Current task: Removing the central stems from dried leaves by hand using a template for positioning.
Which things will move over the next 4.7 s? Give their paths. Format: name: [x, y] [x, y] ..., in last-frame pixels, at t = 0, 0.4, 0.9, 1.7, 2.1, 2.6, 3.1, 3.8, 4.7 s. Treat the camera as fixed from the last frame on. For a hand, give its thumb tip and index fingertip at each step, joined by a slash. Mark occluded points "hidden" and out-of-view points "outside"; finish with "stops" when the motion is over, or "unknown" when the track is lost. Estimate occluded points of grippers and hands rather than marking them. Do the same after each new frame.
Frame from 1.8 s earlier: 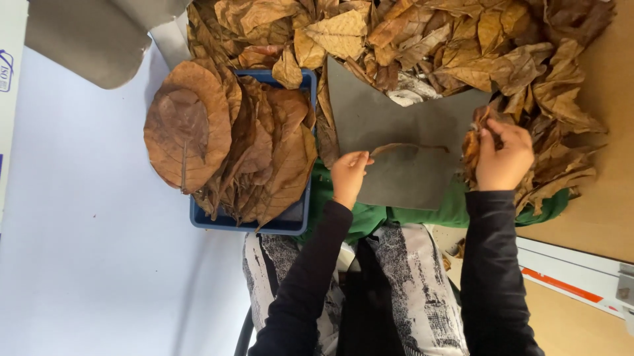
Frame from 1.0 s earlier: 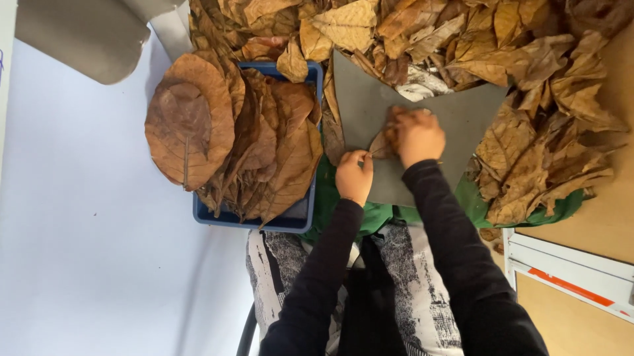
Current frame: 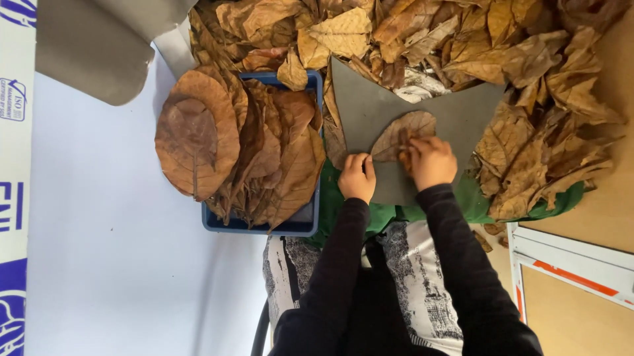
flat oval brown leaf: [403, 135] [403, 136] [413, 129] [413, 134] [405, 141] [415, 128] [404, 141] [402, 136] [210, 102]
crumpled wad of leaves: [407, 155] [426, 134] [380, 142] [375, 153] [431, 148] [387, 147] [429, 123] [407, 147] [432, 147]
left hand: [370, 157]/[368, 157] [371, 157]/[369, 157] [368, 159]/[368, 160] [369, 160]/[368, 160] [371, 158]/[368, 161] [370, 159]/[368, 162] [371, 158]/[367, 163] [370, 158]/[367, 162] [187, 159]/[190, 160]
right hand: [412, 149]/[414, 142] [432, 130]/[436, 123] [385, 139]/[384, 131] [379, 154]/[379, 147] [436, 141]/[437, 134] [393, 143]/[392, 136] [435, 116]/[436, 111] [410, 142]/[410, 136] [439, 141]/[439, 139]

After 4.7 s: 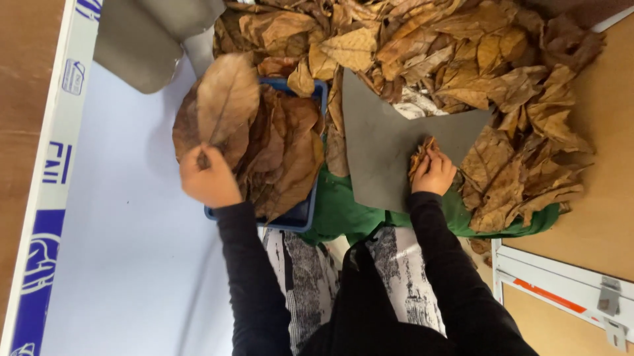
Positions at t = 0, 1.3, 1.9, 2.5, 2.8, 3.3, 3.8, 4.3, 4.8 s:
flat oval brown leaf: [227, 99] [225, 115] stops
crumpled wad of leaves: [422, 159] [423, 155] [430, 161] [375, 157] [422, 161] [411, 147] [408, 137] [410, 128] [402, 144]
curled yellow-orange leaf: [489, 51] [512, 3] [396, 144] [402, 141] [397, 150] [393, 151] [391, 155] [392, 153] [389, 159]
left hand: [202, 146]/[204, 146] [476, 15]/[473, 15] [385, 192]/[381, 168] [388, 205]/[383, 187] [390, 203]/[387, 177] stops
right hand: [429, 155]/[429, 152] [429, 154]/[430, 149] [444, 158]/[444, 152] [380, 151]/[376, 149] [429, 159]/[432, 151] [423, 142]/[419, 136] [417, 134]/[416, 129] [419, 124]/[419, 118] [410, 143]/[410, 137]

